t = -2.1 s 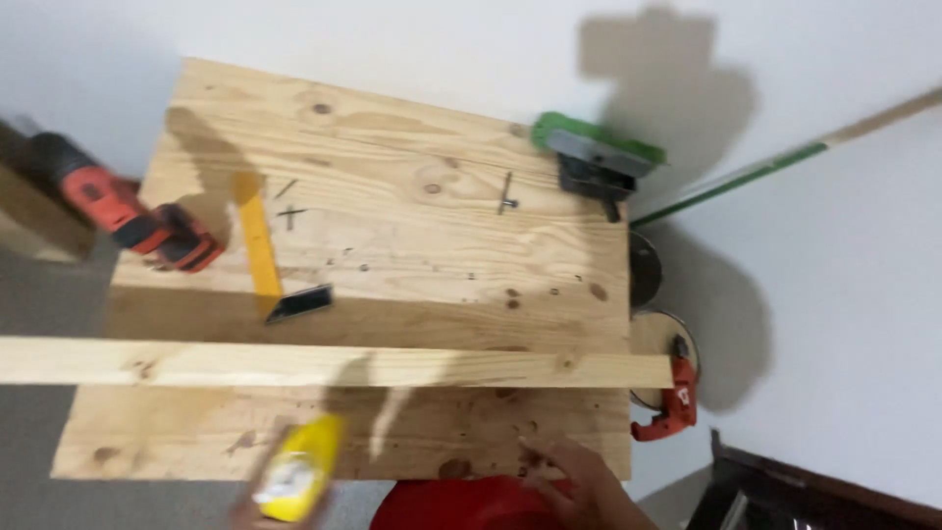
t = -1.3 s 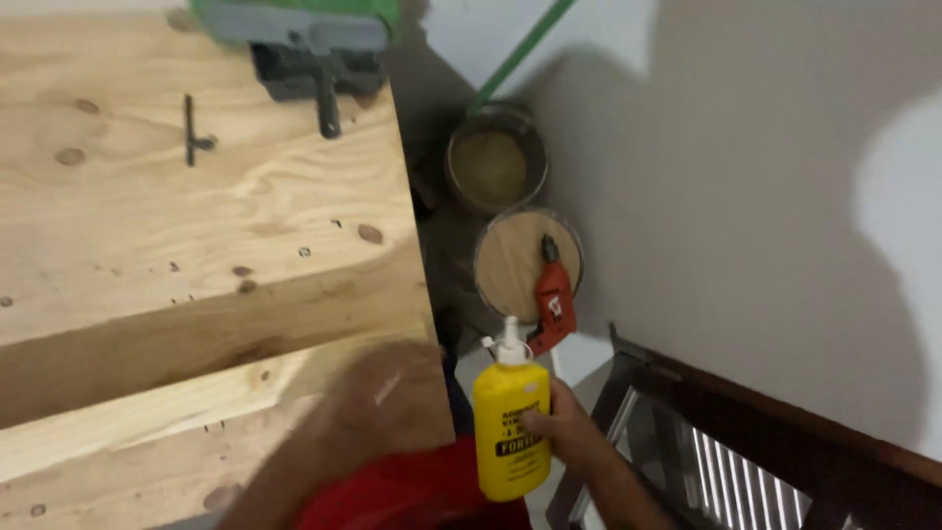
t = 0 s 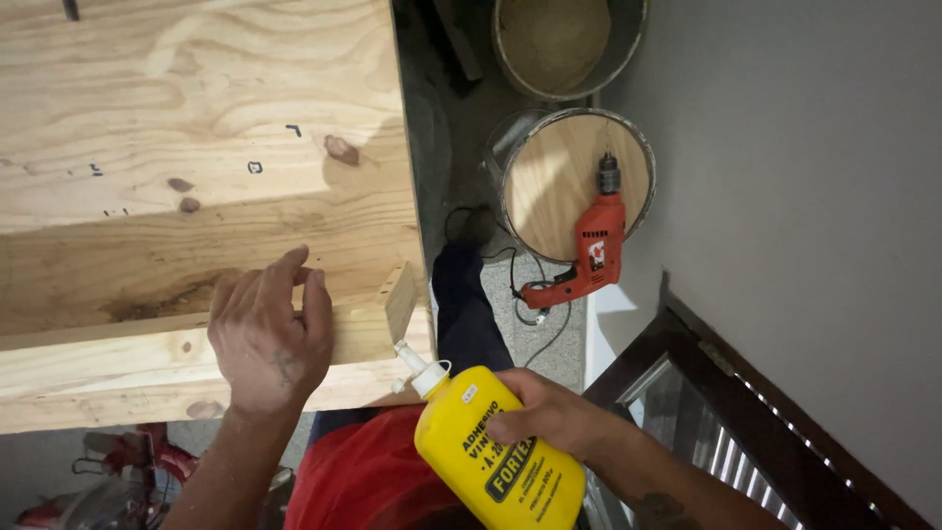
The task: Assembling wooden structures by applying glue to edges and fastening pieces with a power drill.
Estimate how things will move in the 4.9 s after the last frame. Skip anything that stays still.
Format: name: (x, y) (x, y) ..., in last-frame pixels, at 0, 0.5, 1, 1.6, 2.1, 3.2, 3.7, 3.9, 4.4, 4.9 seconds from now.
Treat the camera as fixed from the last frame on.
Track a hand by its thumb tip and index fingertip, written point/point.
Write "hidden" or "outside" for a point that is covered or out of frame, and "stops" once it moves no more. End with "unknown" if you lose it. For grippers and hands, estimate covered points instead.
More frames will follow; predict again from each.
yellow glue bottle: (495, 449) (496, 447) (493, 445) (490, 445) (495, 444) (496, 438) (494, 441) (496, 437) (496, 428) (461, 230)
long pine board: (132, 361) (131, 366) (128, 367) (130, 367) (133, 365) (117, 371) (119, 371) (117, 370) (113, 371) (84, 353)
right hand: (484, 421)/(457, 412) (483, 419)/(457, 413) (479, 422)/(455, 415) (477, 419)/(451, 415) (483, 414)/(454, 411) (487, 405)/(457, 405) (484, 412)/(457, 408) (486, 407)/(460, 403) (482, 400)/(468, 398) (434, 283)/(474, 194)

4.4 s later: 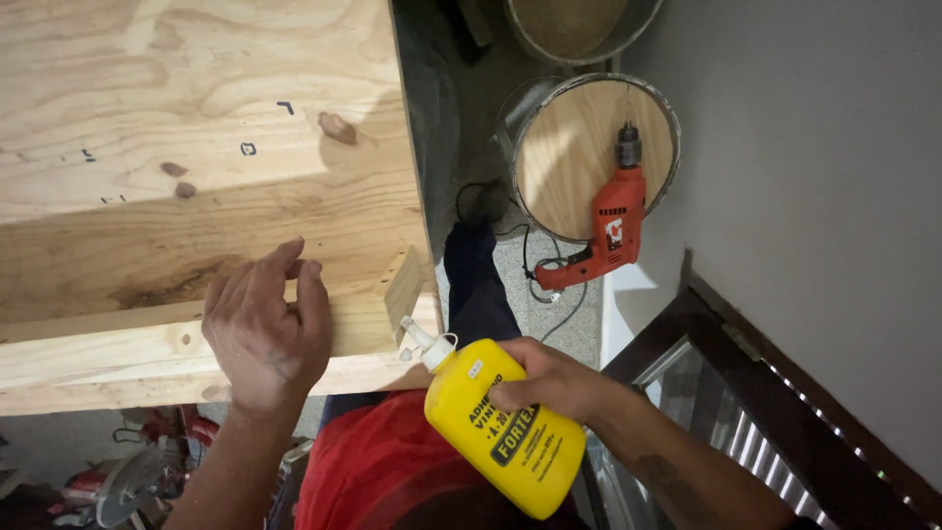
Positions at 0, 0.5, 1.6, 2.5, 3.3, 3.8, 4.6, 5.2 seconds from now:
yellow glue bottle: (502, 424) (464, 218) (316, 95) stops
long pine board: (132, 353) (81, 356) (61, 351) (49, 355) (57, 361) stops
left hand: (308, 260)/(302, 246) (307, 266)/(300, 250) (298, 270)/(315, 255) stops
right hand: (487, 398)/(473, 393) (434, 277)/(477, 179) (398, 399)/(434, 335) (417, 388)/(426, 318) (394, 407)/(415, 355) (408, 397)/(421, 364) (393, 421)/(413, 333) (392, 447)/(408, 343)

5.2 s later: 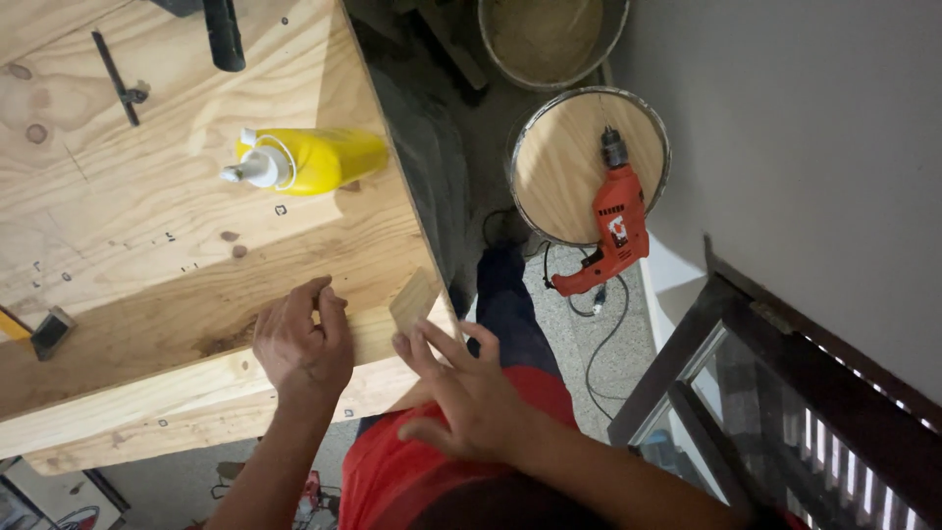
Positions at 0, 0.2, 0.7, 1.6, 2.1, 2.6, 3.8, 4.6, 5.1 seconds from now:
long pine board: (155, 397) (158, 395) (147, 401) (105, 404) (106, 380) (106, 380) (77, 389) (76, 383) (63, 399)
left hand: (323, 295)/(330, 284) (322, 295)/(330, 284) (325, 292)/(328, 279) (276, 354)/(239, 318) (334, 495)/(348, 479) (390, 462)/(378, 441) outside outside outside
right hand: (399, 431)/(405, 342) (401, 426)/(408, 354) (406, 392)/(392, 355) (585, 336)/(579, 320) unknown

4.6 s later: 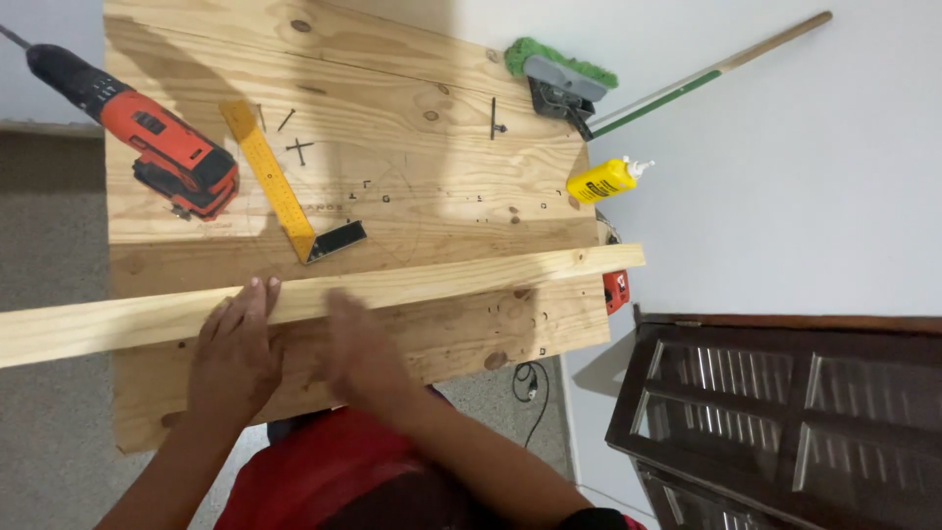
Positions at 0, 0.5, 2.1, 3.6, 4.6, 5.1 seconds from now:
long pine board: (353, 291) (357, 297) (372, 293) (338, 288) (375, 284) (343, 327)
left hand: (269, 341)/(267, 283) (272, 340)/(264, 290) (257, 327)/(245, 300) outside outside outside/(48, 333)
right hand: (322, 347)/(329, 296) (478, 310)/(482, 285) (616, 292)/(638, 261) (420, 301)/(432, 255) (428, 308)/(441, 260) (436, 331)/(436, 293)

